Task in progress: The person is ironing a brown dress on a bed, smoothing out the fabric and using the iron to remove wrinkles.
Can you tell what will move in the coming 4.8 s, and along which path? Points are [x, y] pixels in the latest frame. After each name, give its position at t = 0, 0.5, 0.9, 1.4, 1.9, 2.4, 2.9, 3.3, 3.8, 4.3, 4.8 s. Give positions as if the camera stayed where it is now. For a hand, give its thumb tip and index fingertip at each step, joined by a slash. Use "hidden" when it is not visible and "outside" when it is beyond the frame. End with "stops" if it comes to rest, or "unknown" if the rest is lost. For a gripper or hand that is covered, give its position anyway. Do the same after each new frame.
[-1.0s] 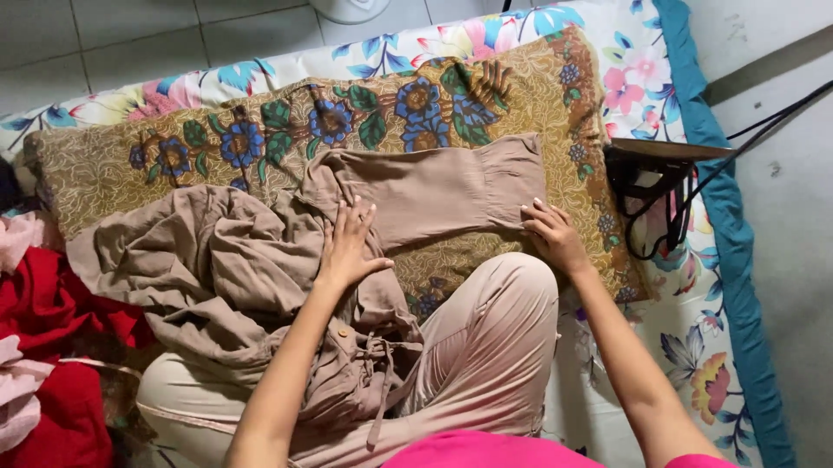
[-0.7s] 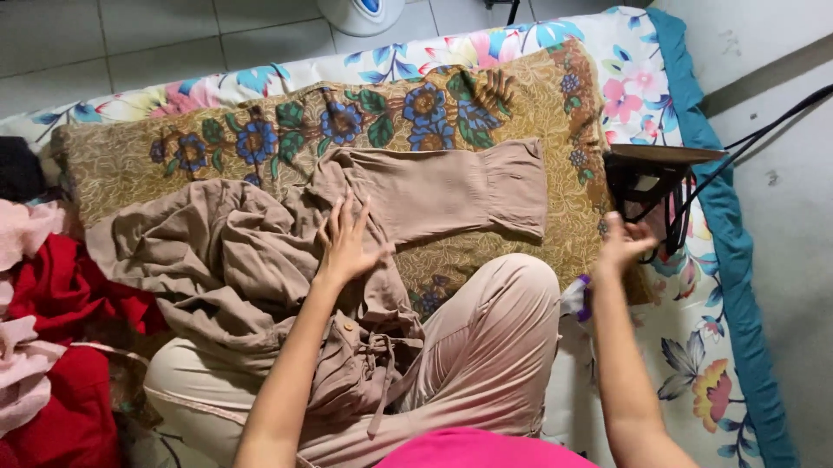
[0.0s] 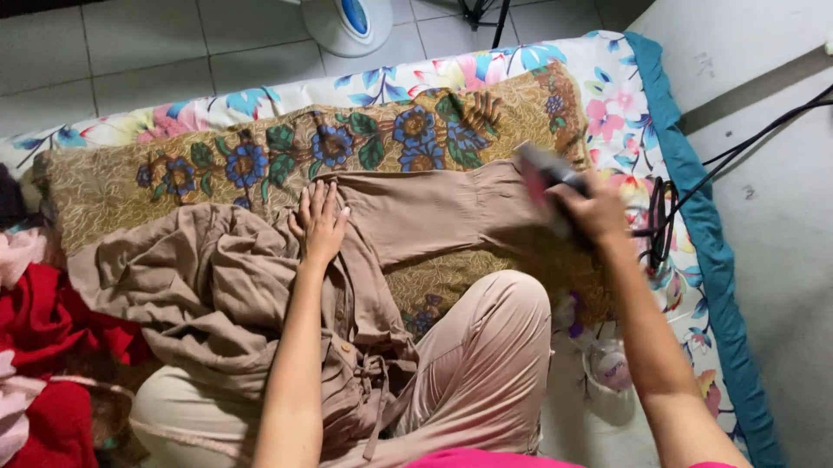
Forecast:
black and silver clothes iron: [554, 192] [527, 203] [533, 201] [494, 196] [425, 204] [396, 190] [426, 215] [398, 208] [418, 221] [403, 203] [470, 207]
left hand: [347, 210]/[335, 184] [346, 209]/[334, 183] [346, 209]/[334, 182] [338, 215]/[327, 188] [339, 216]/[308, 206] [307, 198]/[304, 202] [305, 194]/[304, 200] stops
right hand: [556, 187]/[570, 182] [524, 185]/[544, 187] [531, 179]/[552, 183] [494, 201]/[510, 186] [419, 221]/[428, 199] [384, 200]/[401, 181] [423, 232]/[434, 210] [388, 221]/[405, 202] [413, 242]/[428, 219] [393, 213]/[413, 195] [461, 207]/[481, 200]

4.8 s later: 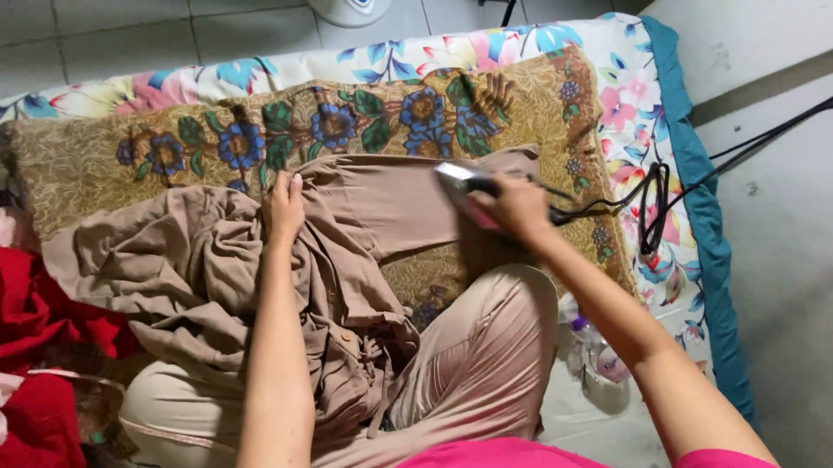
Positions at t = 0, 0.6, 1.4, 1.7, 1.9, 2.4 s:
black and silver clothes iron: [479, 198] [592, 177] [643, 144] [650, 146] [657, 145] [682, 198]
brown dress: [280, 266] [295, 263] [289, 273] [292, 283] [289, 282] [295, 275]
left hand: [295, 176]/[296, 181] [300, 174]/[299, 180] [325, 224]/[308, 199] [287, 288]/[312, 234] [262, 264]/[292, 234] [278, 228]/[272, 222]
right hand: [467, 196]/[488, 190] [593, 156]/[614, 168] [626, 156]/[634, 170] [630, 164]/[648, 158] [645, 167]/[674, 165] [382, 319]/[374, 291]

